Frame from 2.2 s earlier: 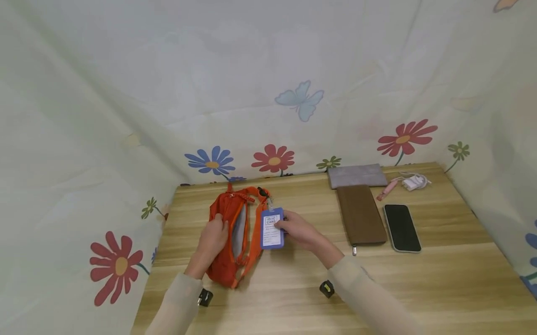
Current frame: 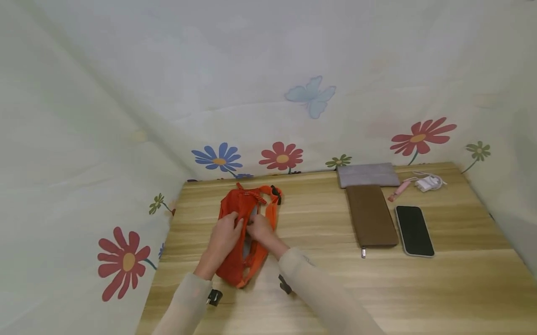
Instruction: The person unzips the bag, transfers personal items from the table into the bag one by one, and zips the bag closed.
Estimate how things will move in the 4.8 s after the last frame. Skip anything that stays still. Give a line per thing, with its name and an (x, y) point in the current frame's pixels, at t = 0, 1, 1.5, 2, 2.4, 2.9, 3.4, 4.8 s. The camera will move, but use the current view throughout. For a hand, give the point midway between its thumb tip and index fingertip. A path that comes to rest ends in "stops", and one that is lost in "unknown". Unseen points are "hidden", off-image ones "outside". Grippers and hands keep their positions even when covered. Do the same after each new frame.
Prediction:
left hand: (237, 218) (233, 217) (230, 225) (225, 221) (233, 218) (242, 221) stops
right hand: (245, 227) (242, 237) (240, 236) (242, 232) (247, 237) (254, 235) (256, 234) (394, 214)

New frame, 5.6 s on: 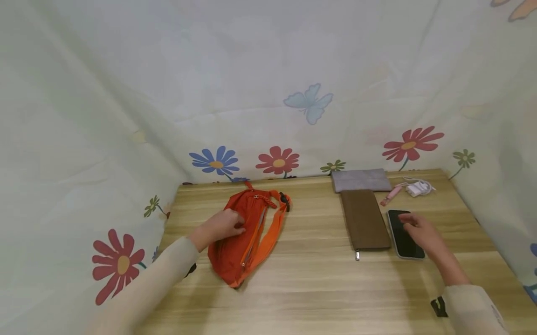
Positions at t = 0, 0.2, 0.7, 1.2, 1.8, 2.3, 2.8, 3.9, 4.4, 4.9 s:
black smartphone: (406, 234) (406, 234) (406, 234) (407, 234) (405, 232) (405, 232) (405, 223) (361, 225) (331, 231) (302, 238)
right hand: (393, 218) (403, 217) (401, 230) (399, 230) (398, 229) (397, 227) (398, 216) (353, 216) (326, 221) (299, 229)

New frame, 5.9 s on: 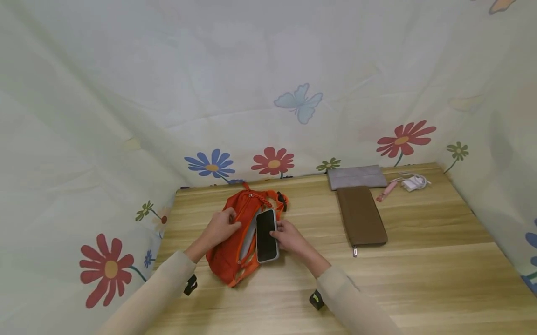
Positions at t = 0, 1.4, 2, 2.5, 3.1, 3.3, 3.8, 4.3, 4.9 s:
right hand: (266, 228) (244, 225) (241, 229) (243, 233) (263, 227) (283, 216) (315, 205) (347, 193) (378, 186)

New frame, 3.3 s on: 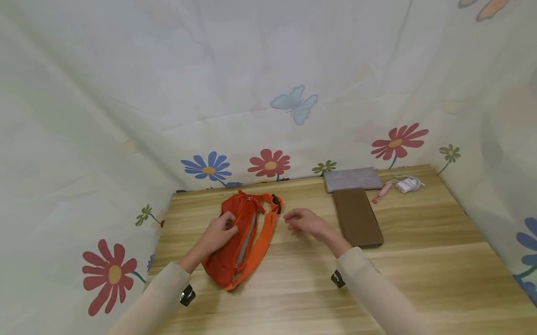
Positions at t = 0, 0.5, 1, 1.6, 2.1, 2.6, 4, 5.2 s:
small pink tube: (383, 192) (383, 192) (383, 192) (383, 192) (379, 194) (383, 187) (367, 177) (354, 178)
right hand: (280, 218) (311, 207) (343, 195) (373, 188) (374, 195) (375, 196) (362, 179) (346, 180)

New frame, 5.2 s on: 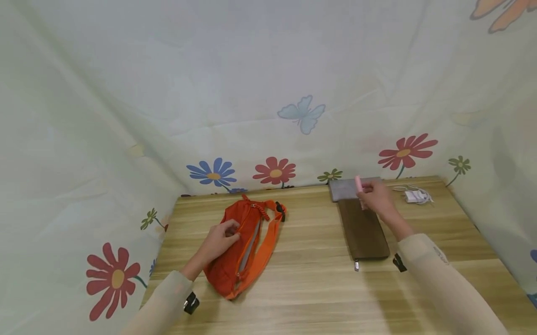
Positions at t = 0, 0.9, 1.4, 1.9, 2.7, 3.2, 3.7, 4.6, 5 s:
small pink tube: (360, 188) (328, 209) (308, 230) (286, 240) (259, 241) hidden hidden hidden hidden
right hand: (352, 189) (322, 210) (303, 231) (280, 241) (253, 241) (243, 235) (241, 234) (235, 233) (251, 230)

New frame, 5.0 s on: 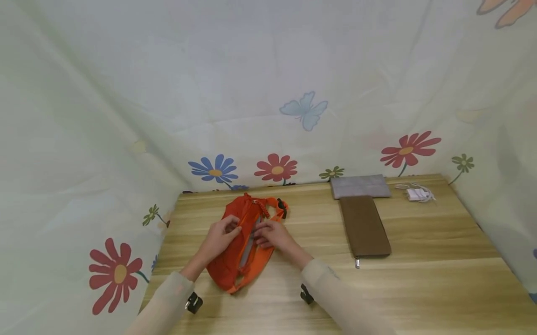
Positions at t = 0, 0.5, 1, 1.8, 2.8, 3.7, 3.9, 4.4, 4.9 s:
brown zip wallet: (365, 226) (365, 226) (365, 226) (365, 227) (361, 225) (350, 225) (349, 224) (328, 233) (295, 247)
right hand: (253, 227) (288, 216) (334, 204) (366, 215) (361, 214) (343, 217) (342, 215) (322, 218) (290, 231)

